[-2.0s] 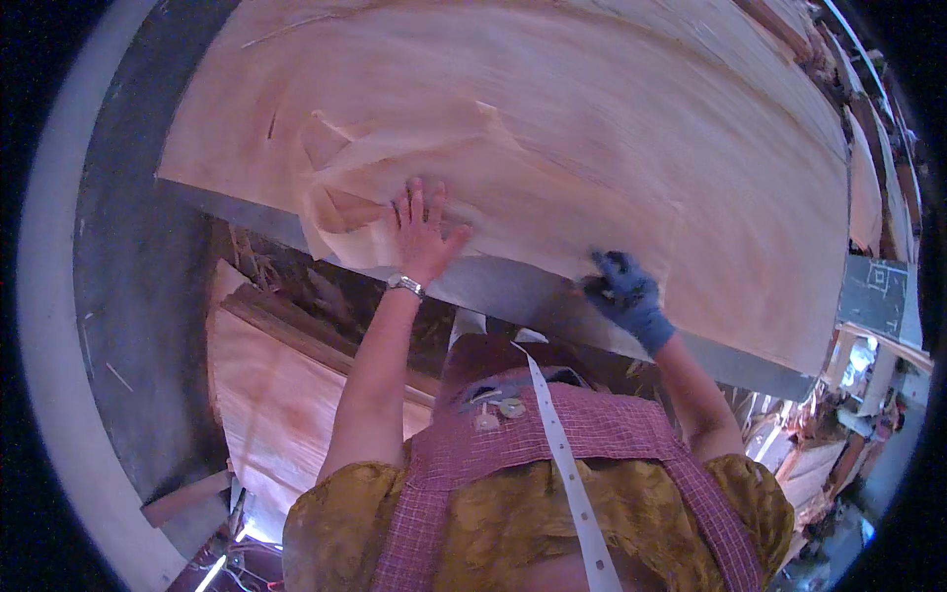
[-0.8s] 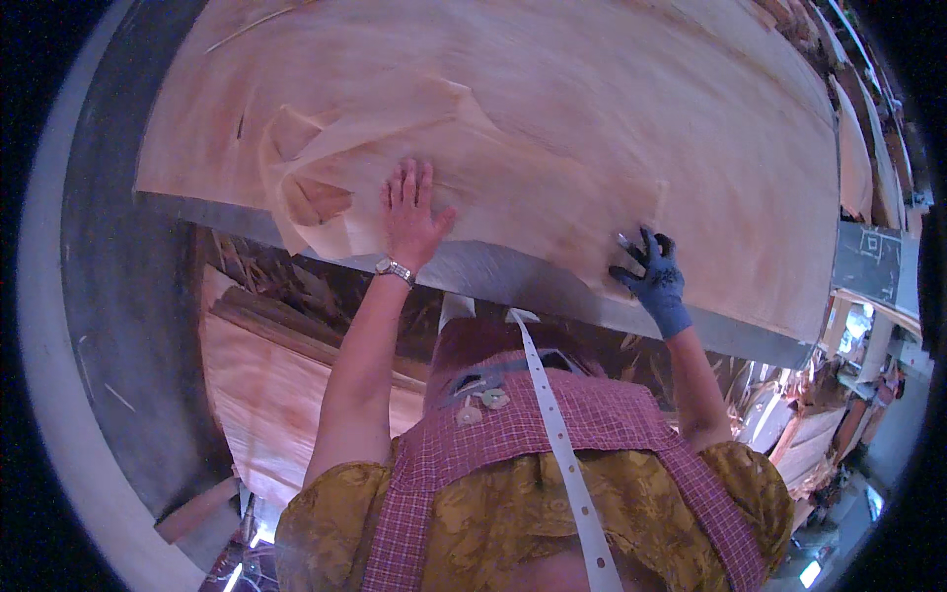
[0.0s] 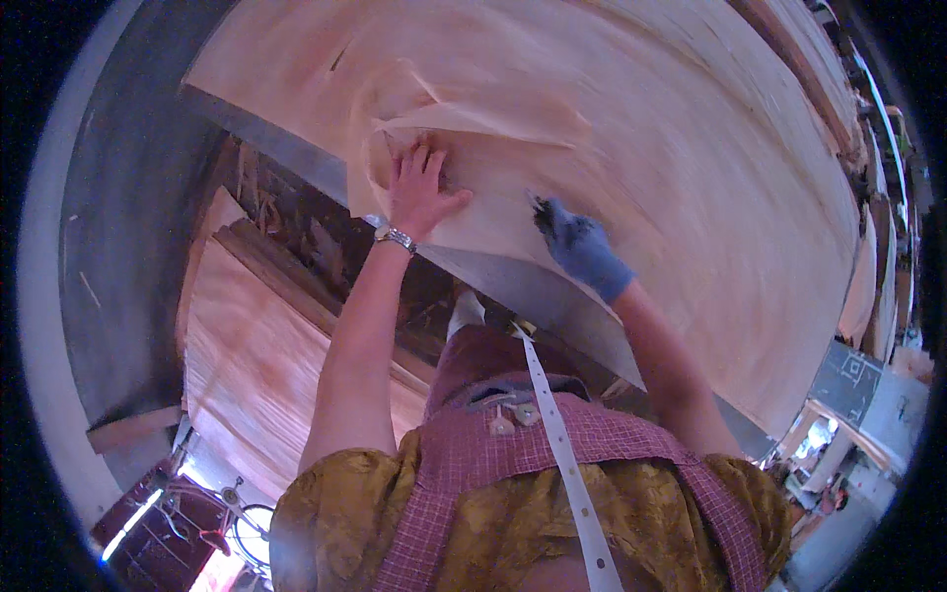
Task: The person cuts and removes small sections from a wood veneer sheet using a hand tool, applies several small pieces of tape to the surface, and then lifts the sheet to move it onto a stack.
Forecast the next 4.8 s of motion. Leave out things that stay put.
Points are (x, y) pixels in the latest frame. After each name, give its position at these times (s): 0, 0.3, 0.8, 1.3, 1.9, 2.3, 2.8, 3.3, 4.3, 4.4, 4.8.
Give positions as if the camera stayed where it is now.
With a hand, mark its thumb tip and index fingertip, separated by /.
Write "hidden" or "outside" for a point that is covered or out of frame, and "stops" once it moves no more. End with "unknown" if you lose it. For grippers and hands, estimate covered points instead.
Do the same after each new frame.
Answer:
flat veneer patch: (540, 229) (560, 233) stops
small cutting knife: (537, 204) (465, 159) (475, 182) (488, 266) (468, 144) (553, 160) (613, 212) (659, 288) (620, 334) (622, 330) (659, 363)
left hand: (463, 195)/(437, 142) (451, 186)/(430, 135) (459, 165)/(445, 139) (463, 178)/(436, 145) (470, 175)/(455, 124) (461, 172)/(461, 141) (563, 214)/(559, 162) (608, 261)/(624, 218) (640, 298)/(660, 275) stops
right hand: (551, 228)/(544, 209) (477, 172)/(472, 146) (492, 209)/(489, 179) (497, 305)/(498, 266) (485, 154)/(479, 140) (567, 171)/(562, 159) (624, 228)/(628, 208) (664, 301)/(666, 285) (629, 344)/(633, 338) (628, 342)/(633, 335) (657, 378)/(667, 363)

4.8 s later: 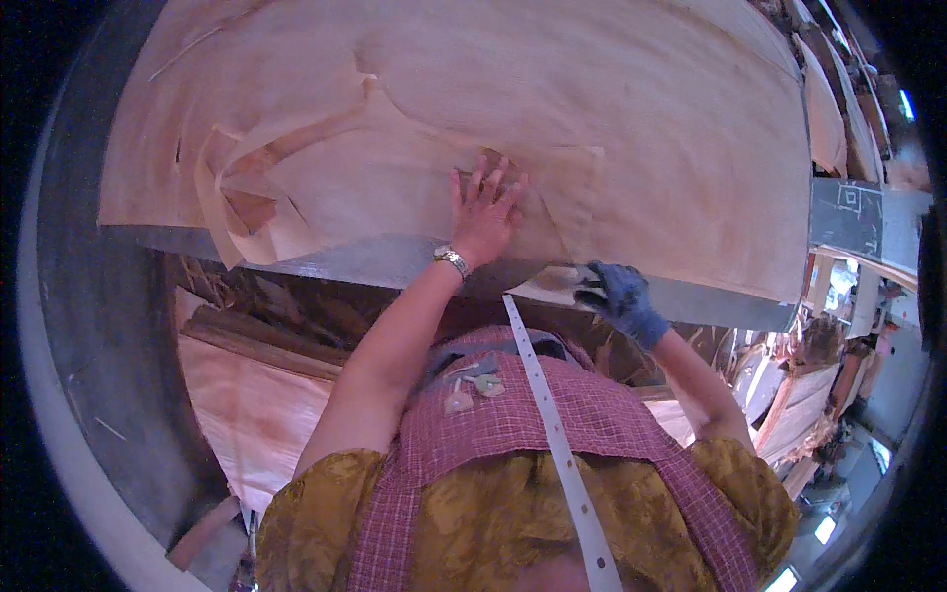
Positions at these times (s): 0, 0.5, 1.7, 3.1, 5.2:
flat veneer patch: (407, 185) (407, 185) (383, 194) (398, 202) (382, 188)
curled veneer offcut: (244, 148) (244, 150) (199, 324) hidden hidden
small cutting knife: (583, 275) (588, 189) (456, 206) hidden (445, 183)
long white perforated tape strip: (556, 437) (556, 437) (556, 437) (417, 414) (429, 270)
left hand: (517, 212)/(526, 176) (514, 212)/(510, 166) (210, 406)/(203, 391) (324, 191)/(302, 169) (318, 227)/(299, 202)
right hand: (587, 293)/(593, 271) (583, 194)/(590, 180) (478, 208)/(475, 188) (294, 395)/(265, 377) (424, 204)/(419, 201)

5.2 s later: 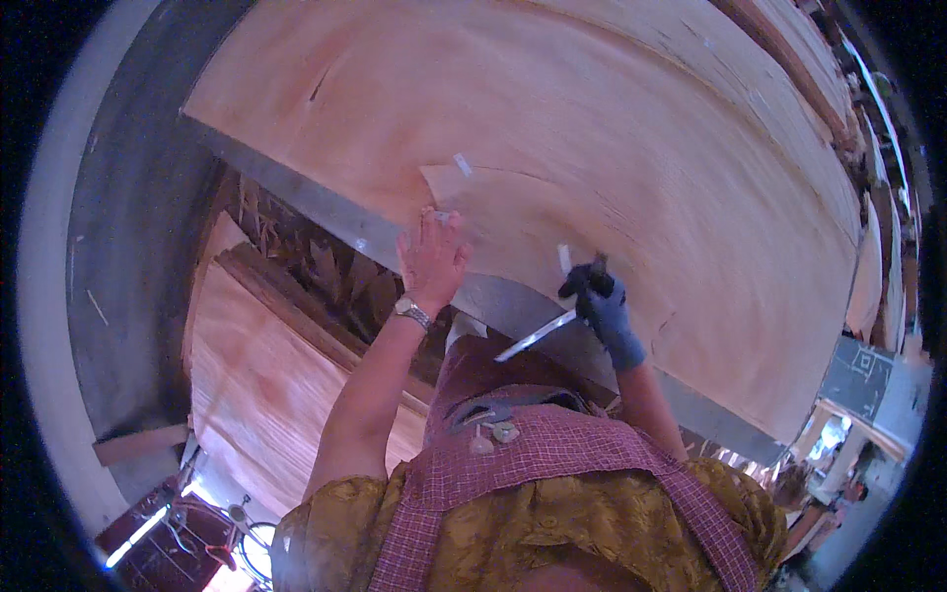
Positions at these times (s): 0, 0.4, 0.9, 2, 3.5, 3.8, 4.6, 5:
small cutting knife: (599, 266) (615, 219) (687, 292) (712, 380) (546, 300) (479, 263) (533, 302) (467, 313)
long white perforated tape strip: (545, 329) (570, 308) (643, 323) (663, 402) (537, 360) hidden hidden hidden
left hand: (460, 248)/(452, 215) (565, 243)/(591, 217) (572, 233)/(584, 213) (617, 407)/(634, 403) (515, 278)/(505, 258) (429, 278)/(424, 249) (431, 265)/(447, 236) (353, 304)/(341, 280)
right hand: (577, 276)/(569, 270) (595, 225)/(587, 228) (671, 307)/(665, 308) (689, 382)/(683, 380) (541, 330)/(541, 324) (493, 281)/(496, 270) (541, 318)/(538, 293) (474, 326)/(471, 310)

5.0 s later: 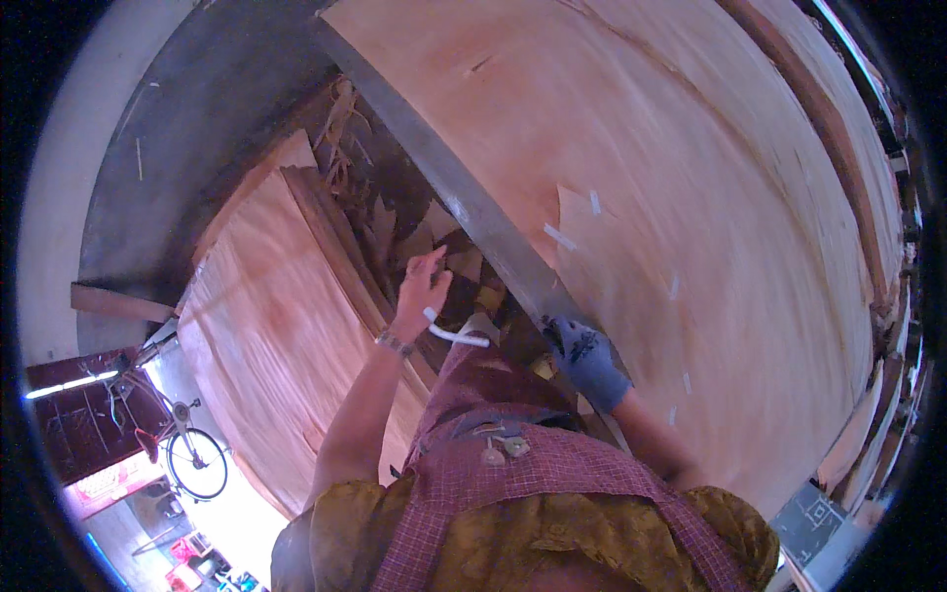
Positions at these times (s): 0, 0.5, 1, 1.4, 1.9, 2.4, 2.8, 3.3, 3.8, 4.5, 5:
small cutting knife: (549, 326) (526, 170) (493, 96) (471, 59) (491, 110) (478, 126) (472, 128) (440, 203) (462, 342) hidden hidden
long white perforated tape strip: hidden hidden hidden (437, 74) (472, 101) (480, 97) (484, 98) (490, 93) (496, 89) hidden hidden
left hand: (447, 274)/(443, 247) (484, 135)/(469, 97) (475, 63)/(471, 62) (465, 39)/(452, 45) (493, 82)/(491, 85) (507, 77)/(506, 71) (512, 79)/(518, 58) (490, 136)/(517, 91) (467, 151)/(501, 121) (686, 466)/(712, 459) (694, 557)/(712, 552)
right hand: (551, 340)/(553, 325) (526, 182)/(528, 178) (471, 101)/(467, 101) (440, 74)/(439, 80) (464, 106)/(464, 113) (454, 118)/(454, 124) (457, 122)/(463, 138) (424, 196)/(437, 209) (448, 350)/(463, 362) (492, 536)/(493, 534) (500, 575)/(495, 573)

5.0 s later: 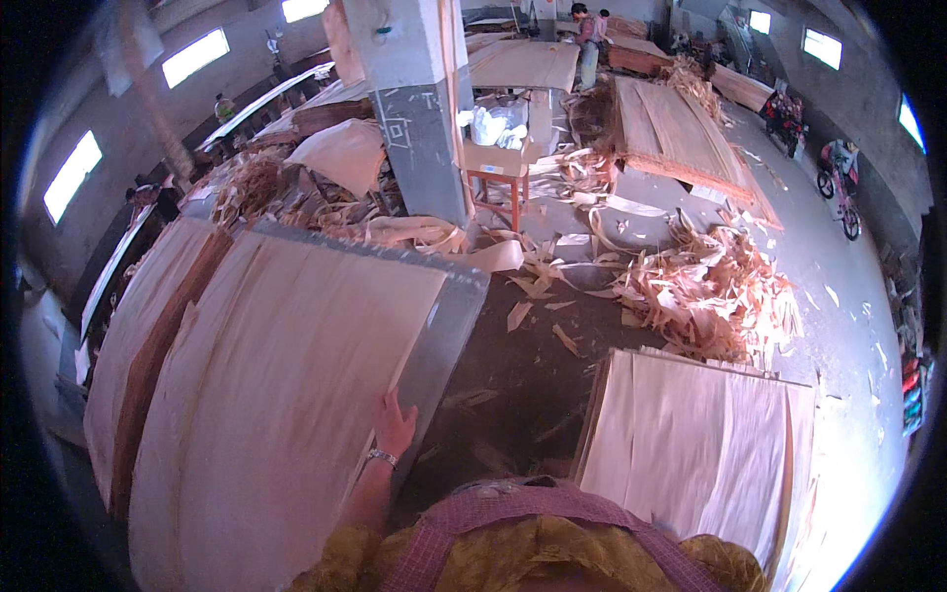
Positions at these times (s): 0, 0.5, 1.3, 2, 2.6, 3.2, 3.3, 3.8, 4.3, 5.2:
large wood veneer sheet: (266, 407) (266, 407) (262, 413) (241, 422) (206, 427) (205, 403) (205, 406) (187, 382) (154, 339) (122, 308)
small cutting knife: hidden (580, 299) (417, 206) (244, 269) (251, 262) (235, 252) (237, 259) (199, 244) (168, 210) (142, 202)
left hand: (404, 419)/(384, 397) (396, 313)/(375, 308) (412, 306)/(400, 330) (408, 315)/(415, 316) (215, 333)/(220, 338) (196, 285)/(198, 289) (195, 281)/(198, 285) (192, 240)/(195, 245) (217, 230)/(224, 232) (172, 239)/(173, 241)
right hand: (635, 524)/(640, 523) (583, 305)/(585, 305) (422, 209)/(424, 207) (247, 263)/(236, 267) (254, 256)/(248, 262) (237, 252)/(227, 258) (240, 258)/(231, 265) (204, 243)/(208, 243) (171, 212)/(173, 212) (144, 203)/(144, 205)

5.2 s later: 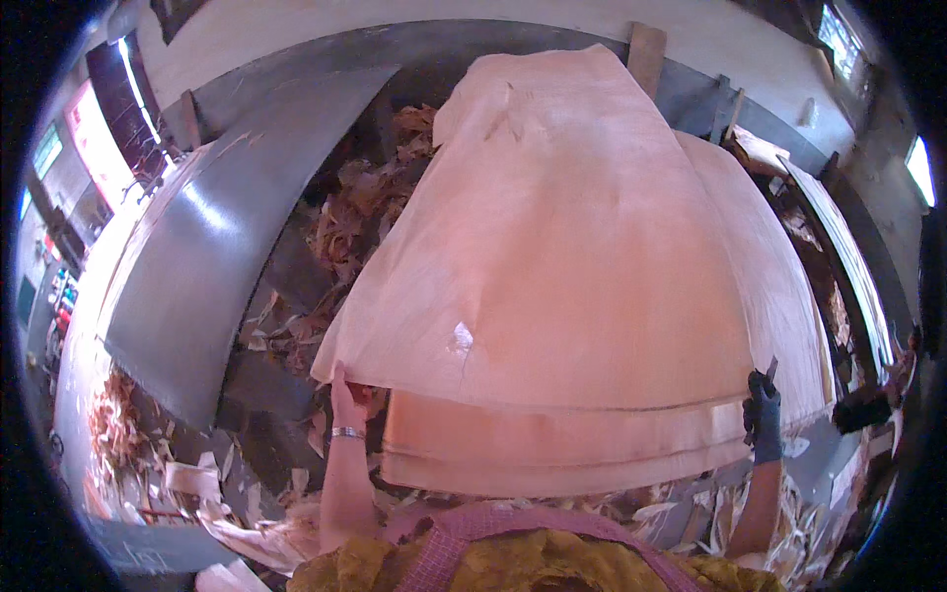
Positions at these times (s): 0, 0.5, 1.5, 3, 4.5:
large wood veneer sheet: (547, 207) (636, 233) (623, 250) (546, 326) (638, 277)
small cutting knife: (771, 370) (783, 393) hidden (726, 433) hidden
left hand: (342, 359)/(353, 363) (404, 401)/(412, 411) (427, 438)/(438, 441) (386, 456)/(370, 446) (566, 455)/(555, 417)
right hand: (758, 378)/(754, 377) (774, 400)/(770, 396) (732, 430)/(733, 423) (720, 440)/(725, 427) (709, 443)/(724, 433)

